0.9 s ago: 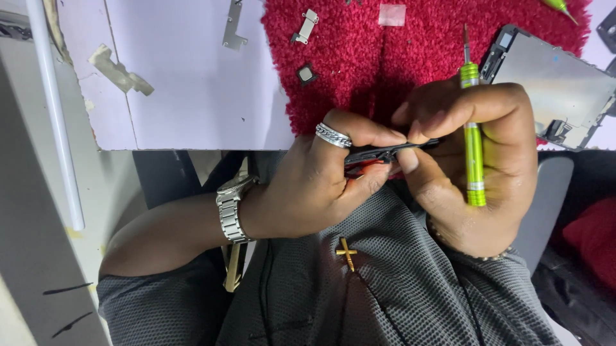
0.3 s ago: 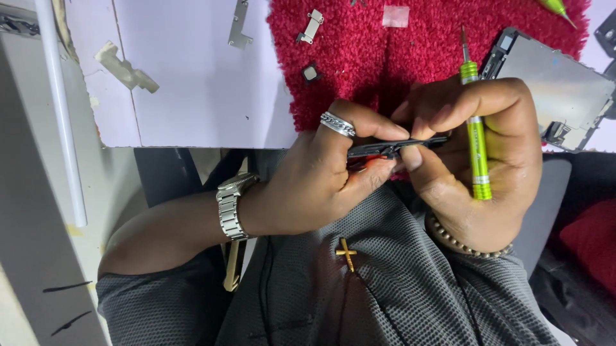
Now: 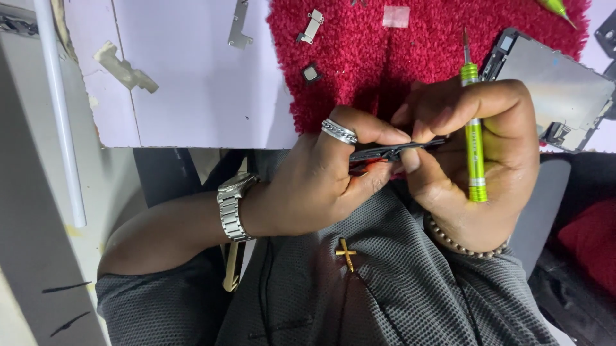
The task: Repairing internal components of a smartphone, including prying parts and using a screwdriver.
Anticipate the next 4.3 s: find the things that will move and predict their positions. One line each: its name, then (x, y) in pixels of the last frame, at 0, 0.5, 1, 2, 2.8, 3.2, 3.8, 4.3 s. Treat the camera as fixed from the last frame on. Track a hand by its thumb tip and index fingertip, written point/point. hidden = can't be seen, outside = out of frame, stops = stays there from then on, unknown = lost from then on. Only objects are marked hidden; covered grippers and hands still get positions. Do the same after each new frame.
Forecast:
phone screen with red backing: (387, 154) (387, 139) (390, 168) (396, 212) (388, 194) (394, 263) (413, 174) (393, 127)
lime green precision screwdriver: (474, 128) (485, 119) (492, 145) (499, 206) (501, 166) (500, 233) (564, 126) (503, 88)
left hand: (391, 166)/(394, 132) (392, 156)/(386, 120) (396, 174)/(399, 149) (392, 207)/(410, 195) (405, 191)/(399, 145) (396, 202)/(380, 146) (402, 204)/(393, 123) (384, 157)/(387, 79)
right hand: (409, 141)/(446, 123) (424, 140)/(457, 105) (412, 169)/(468, 136) (414, 208)/(476, 201) (425, 179)/(455, 157) (452, 238)/(465, 245) (503, 124)/(546, 129) (463, 81)/(476, 78)

